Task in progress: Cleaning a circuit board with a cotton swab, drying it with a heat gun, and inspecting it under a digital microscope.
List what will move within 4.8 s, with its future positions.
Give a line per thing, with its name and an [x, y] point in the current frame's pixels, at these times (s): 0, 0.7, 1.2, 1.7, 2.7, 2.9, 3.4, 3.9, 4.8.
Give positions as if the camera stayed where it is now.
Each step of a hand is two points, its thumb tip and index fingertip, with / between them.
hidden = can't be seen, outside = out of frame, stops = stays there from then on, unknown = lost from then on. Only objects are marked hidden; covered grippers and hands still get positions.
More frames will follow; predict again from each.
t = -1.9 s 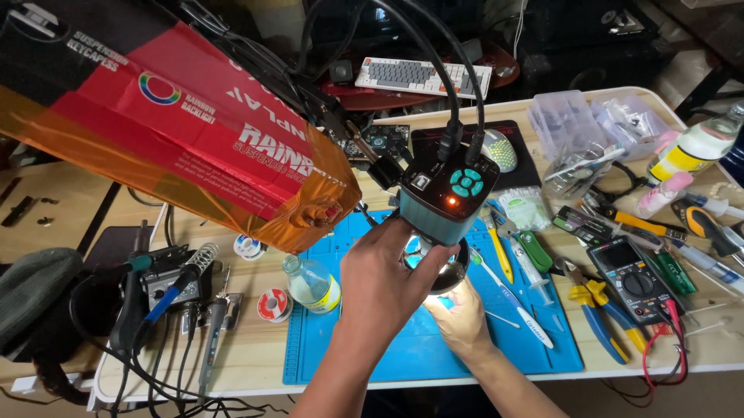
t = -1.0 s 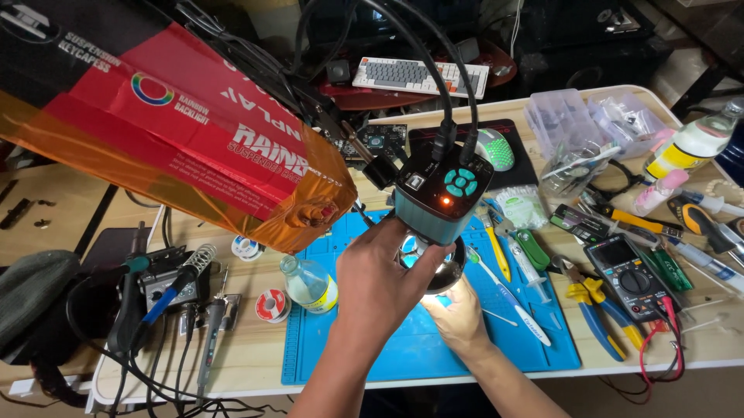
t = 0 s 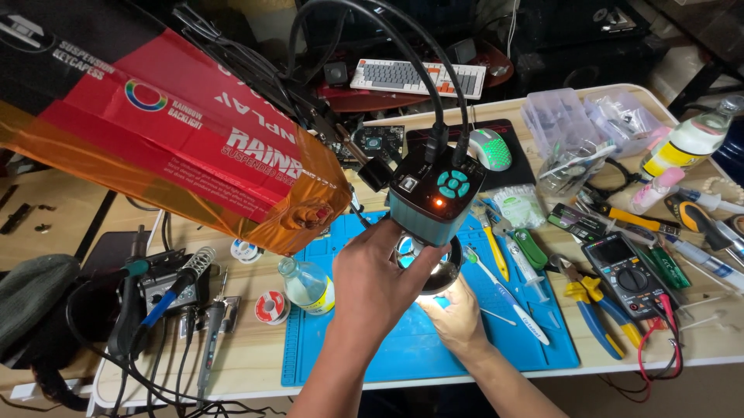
left hand: [443, 247]/[411, 243] [444, 247]/[411, 245] [444, 246]/[412, 244] [443, 246]/[412, 240] [443, 246]/[412, 244] [443, 247]/[410, 244] [443, 247]/[410, 244] [446, 251]/[407, 247] [379, 322]/[365, 308]

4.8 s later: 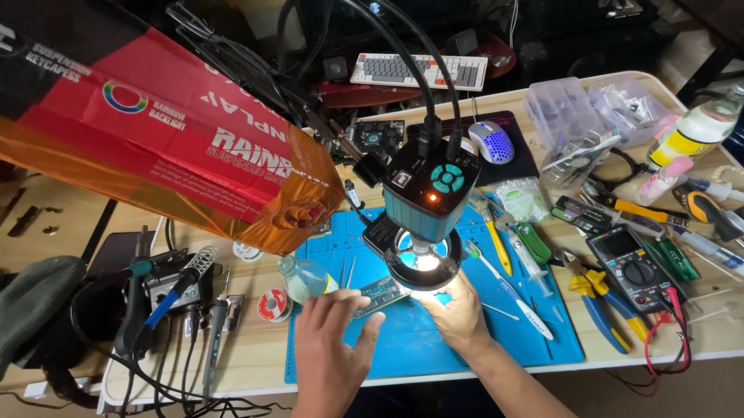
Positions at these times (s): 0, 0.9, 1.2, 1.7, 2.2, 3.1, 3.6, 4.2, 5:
green circuit board: [398, 287] [399, 286] [400, 285] [400, 286] [399, 287] [400, 291] [401, 294] [416, 294] [412, 297]
left hand: [381, 318]/[366, 304] [384, 310]/[390, 298] [383, 308]/[391, 298] [385, 313]/[392, 302] [387, 314]/[394, 303] [398, 323]/[401, 308] [381, 315]/[383, 306] [432, 252]/[392, 205] [438, 242]/[417, 236]
right hand: [414, 292]/[426, 266] [413, 294]/[425, 269] [412, 292]/[426, 263] [418, 299]/[428, 292] [417, 298]/[427, 286] [422, 304]/[425, 273] stops

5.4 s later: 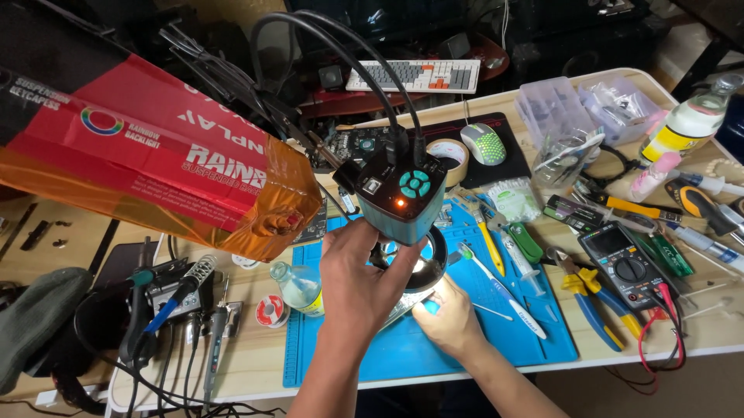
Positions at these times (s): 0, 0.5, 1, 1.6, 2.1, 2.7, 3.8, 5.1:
green circuit board: [407, 300] [408, 301] [407, 302] [407, 302] [407, 303] [407, 303] [408, 302] [392, 303]
left hand: [420, 243]/[397, 246] [418, 245]/[401, 243] [415, 247]/[406, 241] [413, 245]/[407, 241] [413, 246]/[406, 241] [411, 246]/[408, 242] [412, 247]/[407, 241] [376, 340]/[379, 319]

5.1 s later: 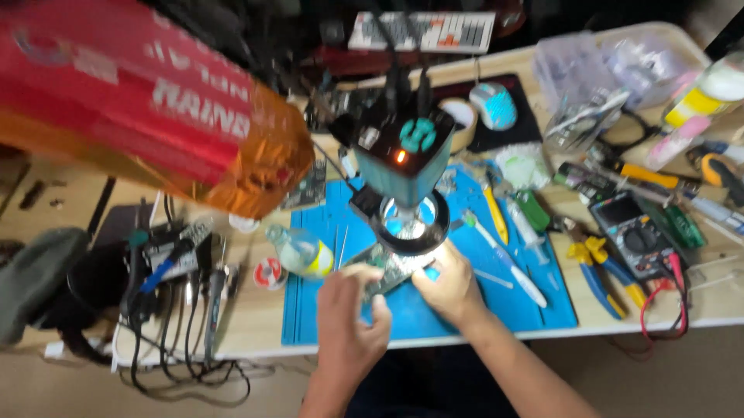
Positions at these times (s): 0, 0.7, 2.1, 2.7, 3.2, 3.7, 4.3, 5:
green circuit board: [393, 265] [407, 256] [411, 238] [411, 227] [413, 223] stops
left hand: [376, 299]/[380, 279] [382, 267]/[397, 256] [391, 238]/[369, 205] [425, 230]/[395, 198] [418, 222]/[395, 200] stops
right hand: [419, 269]/[421, 241] [423, 265]/[441, 236] [420, 258]/[428, 243] [414, 248]/[426, 235] [413, 245]/[424, 232] [417, 242]/[426, 229] stops

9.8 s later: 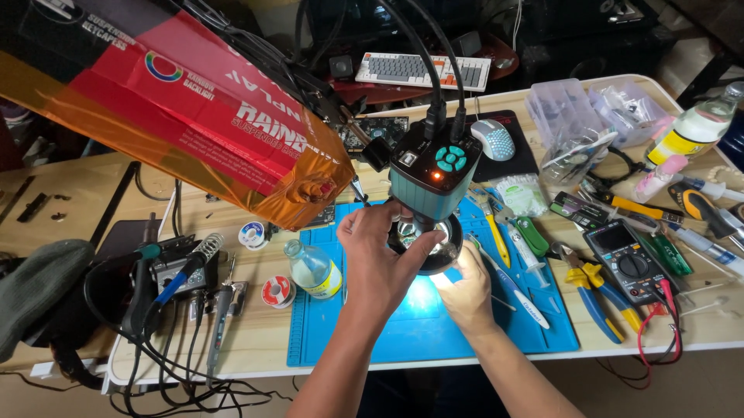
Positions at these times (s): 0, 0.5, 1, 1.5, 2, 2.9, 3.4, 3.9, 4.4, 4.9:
left hand: [441, 235]/[409, 216] [439, 235]/[409, 216] [440, 234]/[407, 215] [440, 235]/[408, 214] [439, 233]/[408, 214] [439, 237]/[404, 208] [355, 311]/[369, 281] [403, 313]/[393, 291] [410, 308]/[391, 275] [415, 308]/[393, 272]

